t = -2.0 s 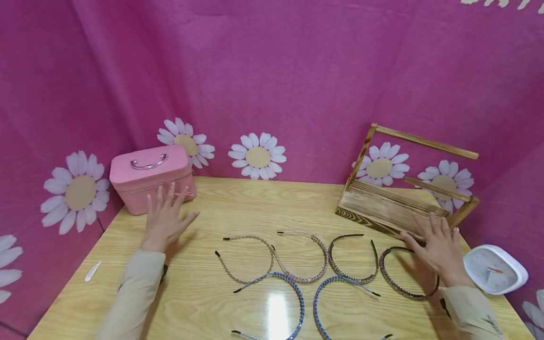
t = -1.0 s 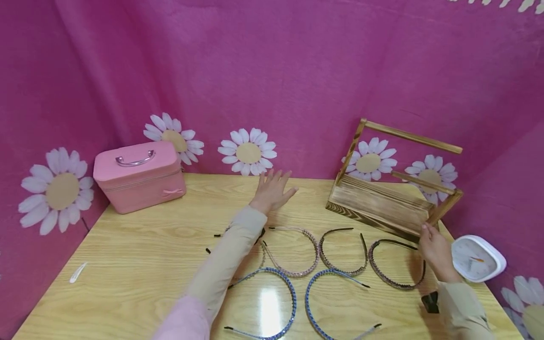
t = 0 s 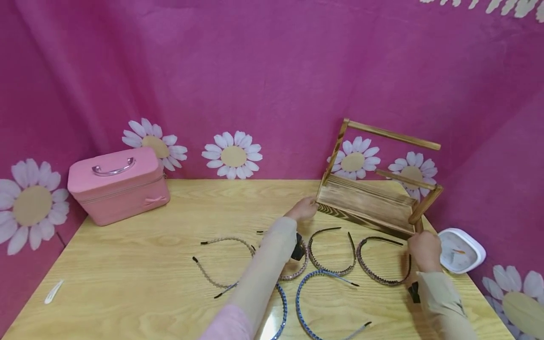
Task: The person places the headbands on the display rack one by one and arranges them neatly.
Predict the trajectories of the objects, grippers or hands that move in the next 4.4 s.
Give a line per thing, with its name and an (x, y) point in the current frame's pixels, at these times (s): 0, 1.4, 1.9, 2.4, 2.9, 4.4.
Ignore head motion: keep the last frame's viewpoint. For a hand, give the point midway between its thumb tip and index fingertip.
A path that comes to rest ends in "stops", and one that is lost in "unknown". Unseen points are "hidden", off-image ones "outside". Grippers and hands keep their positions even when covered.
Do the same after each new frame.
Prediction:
wooden display rack: (372, 191) (332, 186) (302, 184) (278, 185) (262, 185) (259, 185)
left hand: (320, 198) (280, 199) (257, 202) (234, 206) (216, 210) (211, 212)
right hand: (416, 239) (378, 218) (351, 214) (329, 211) (314, 211) (310, 212)

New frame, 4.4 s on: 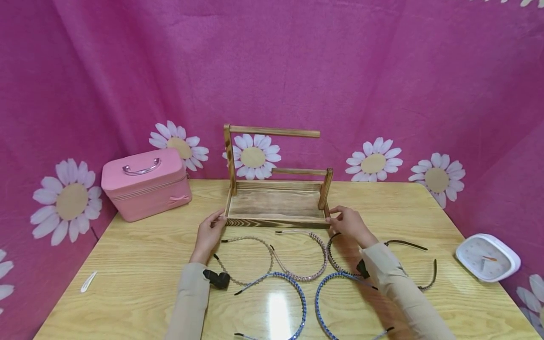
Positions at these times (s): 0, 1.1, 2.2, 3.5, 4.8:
purple beaded headband: (410, 263) (410, 263) (402, 266) (391, 234) (338, 144)
right hand: (329, 213) (362, 242) (404, 278) (393, 235) (344, 139)

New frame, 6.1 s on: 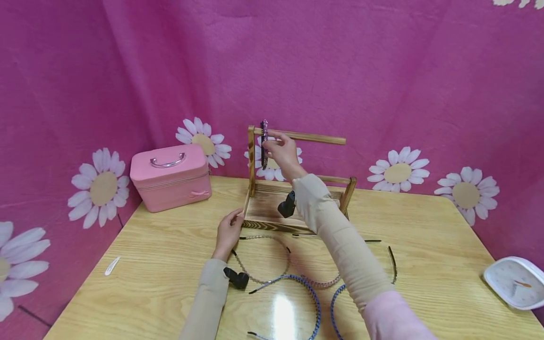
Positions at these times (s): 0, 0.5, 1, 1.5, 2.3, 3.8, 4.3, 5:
black headband with champagne beads: (369, 263) (369, 263) (369, 263) (369, 263) (367, 263) (393, 260) (388, 226) (380, 181)
right hand: (268, 139) (266, 148) (282, 177) (324, 219) (348, 261) (393, 252) unknown

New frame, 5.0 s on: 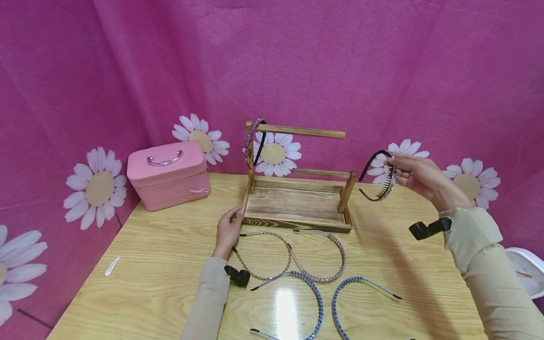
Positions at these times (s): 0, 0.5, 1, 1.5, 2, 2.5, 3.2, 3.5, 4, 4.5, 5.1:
black headband with champagne beads: (381, 176) (363, 141) (325, 137) (287, 142) (266, 141) (261, 139) stops
right hand: (388, 159) (366, 127) (331, 125) (294, 130) (274, 130) (269, 131) (285, 174) (302, 212) (331, 265) (333, 295) (331, 302)

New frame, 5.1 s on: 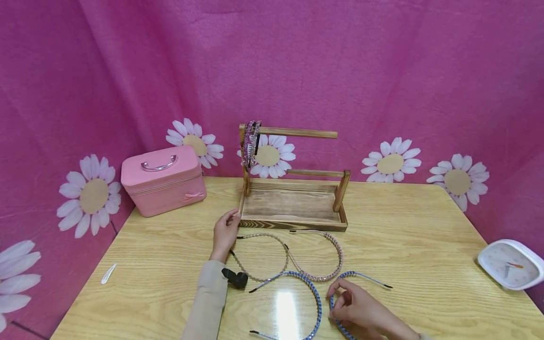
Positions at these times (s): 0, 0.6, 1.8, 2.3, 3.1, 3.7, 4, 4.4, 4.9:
blue beaded headband: (355, 304) (364, 297) (388, 242) (385, 194) (368, 148) (318, 141) (289, 141) (266, 144) (261, 145)
right hand: (329, 300) (346, 280) (394, 219) (390, 171) (370, 126) (321, 125) (293, 128) (271, 130) (271, 136)

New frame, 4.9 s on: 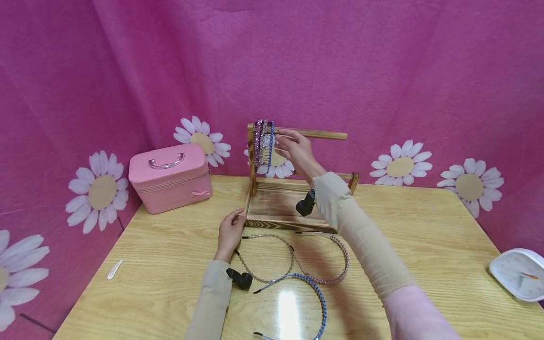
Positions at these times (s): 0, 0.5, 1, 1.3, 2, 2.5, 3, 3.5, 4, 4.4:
pink beaded headband: (322, 258) (322, 258) (322, 258) (322, 258) (322, 258) (323, 257) (326, 257) (333, 260) (350, 256) (373, 244)
right hand: (280, 136) (286, 169) (293, 209) (299, 230) (345, 254) (346, 262) (345, 267) (347, 264) (357, 255) (372, 235)

